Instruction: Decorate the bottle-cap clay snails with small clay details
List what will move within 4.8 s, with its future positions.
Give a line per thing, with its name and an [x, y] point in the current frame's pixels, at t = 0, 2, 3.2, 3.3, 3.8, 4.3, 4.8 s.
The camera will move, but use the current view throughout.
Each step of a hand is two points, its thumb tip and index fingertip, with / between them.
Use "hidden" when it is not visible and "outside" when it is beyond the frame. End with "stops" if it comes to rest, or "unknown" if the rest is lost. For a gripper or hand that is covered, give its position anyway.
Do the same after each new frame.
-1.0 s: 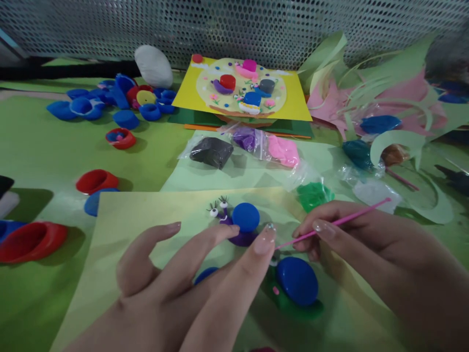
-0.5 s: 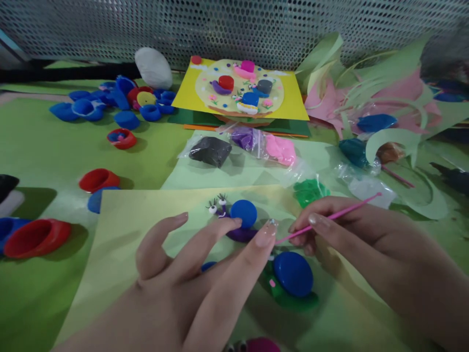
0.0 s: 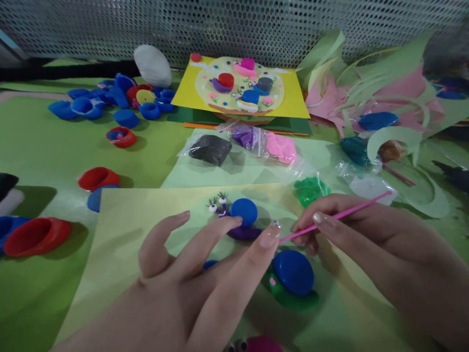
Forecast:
pink plastic sculpting tool: [336, 216] hidden hidden hidden hidden hidden [361, 188]
small plastic bag of green clay: [311, 189] [311, 189] hidden hidden outside hidden [304, 205]
right hand: [309, 215]/[303, 235] [409, 161]/[381, 179] unknown

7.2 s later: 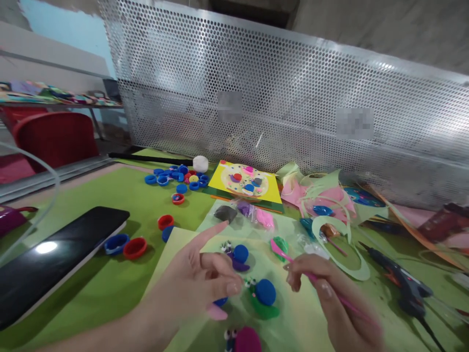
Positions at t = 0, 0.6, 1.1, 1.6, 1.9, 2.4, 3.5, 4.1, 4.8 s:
pink plastic sculpting tool: [317, 280] [314, 290] [306, 295] [313, 288] [309, 288] [309, 288] [314, 291] [316, 300] [318, 305]
left hand: [245, 282]/[219, 224] [244, 272]/[221, 233] [256, 298]/[239, 239] [252, 311]/[242, 239] [253, 302]/[230, 233] [253, 303]/[234, 233] unknown
right hand: [316, 280]/[292, 272] [316, 285]/[307, 292] [308, 287]/[296, 298] [318, 276]/[308, 290] [310, 275]/[302, 291] [309, 276]/[302, 292] [310, 288]/[301, 297] [300, 302]/[299, 309] [296, 304]/[295, 307]

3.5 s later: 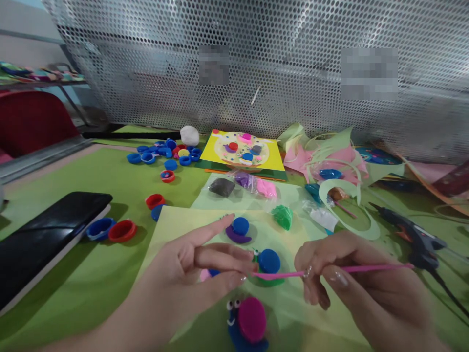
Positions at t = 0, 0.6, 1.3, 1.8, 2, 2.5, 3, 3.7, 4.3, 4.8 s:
pink plastic sculpting tool: [330, 271] [333, 283] [335, 288] [334, 298] [330, 301] [320, 265] [321, 266] [328, 265] stops
right hand: [324, 268]/[311, 278] [309, 283]/[309, 296] [304, 284]/[304, 294] [303, 287]/[298, 298] [301, 290]/[295, 297] [313, 259]/[304, 273] [314, 262]/[308, 276] [323, 258]/[313, 272] stops

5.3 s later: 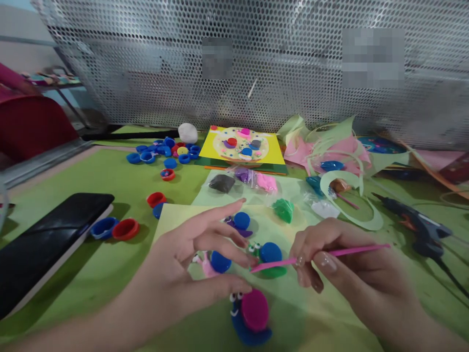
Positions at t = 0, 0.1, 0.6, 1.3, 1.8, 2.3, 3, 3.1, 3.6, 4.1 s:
pink plastic sculpting tool: [320, 257] [317, 258] [319, 256] [325, 253] [324, 252] [324, 253] [321, 257] [319, 261] [318, 267] [316, 266]
left hand: [245, 285]/[242, 205] [247, 280]/[242, 204] [242, 272]/[242, 219] [242, 255]/[232, 196] [245, 261]/[246, 252] [245, 263]/[242, 232] [244, 281]/[223, 199] [241, 283]/[224, 198] [240, 295]/[245, 258] [242, 298]/[237, 210]
right hand: [311, 253]/[307, 265] [309, 254]/[303, 267] [311, 251]/[304, 264] [315, 245]/[309, 258] [319, 250]/[310, 262] [317, 248]/[311, 260] [316, 249]/[310, 264] [313, 251]/[307, 268] [307, 261]/[304, 281] [305, 263]/[301, 282]

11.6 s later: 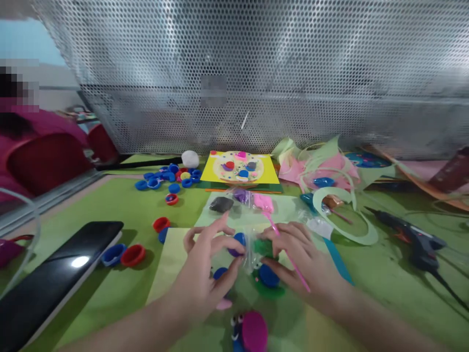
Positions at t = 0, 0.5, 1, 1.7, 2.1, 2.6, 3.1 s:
pink plastic sculpting tool: [286, 250] [279, 270] [279, 274] [294, 229] [300, 218] [296, 219] [294, 222]
small plastic bag of green clay: [259, 250] [254, 264] [252, 271] [276, 231] [280, 225] stops
left hand: [238, 262]/[230, 216] [242, 264]/[213, 204] [240, 270]/[202, 206] [221, 229]/[206, 209] [223, 236]/[207, 207] [215, 225]/[208, 212] [227, 240]/[216, 213]
right hand: [268, 252]/[274, 261] [262, 269]/[267, 285] [263, 282]/[262, 288] [278, 233]/[283, 233] [281, 224]/[283, 213] [278, 230]/[281, 222] [277, 232]/[278, 224]

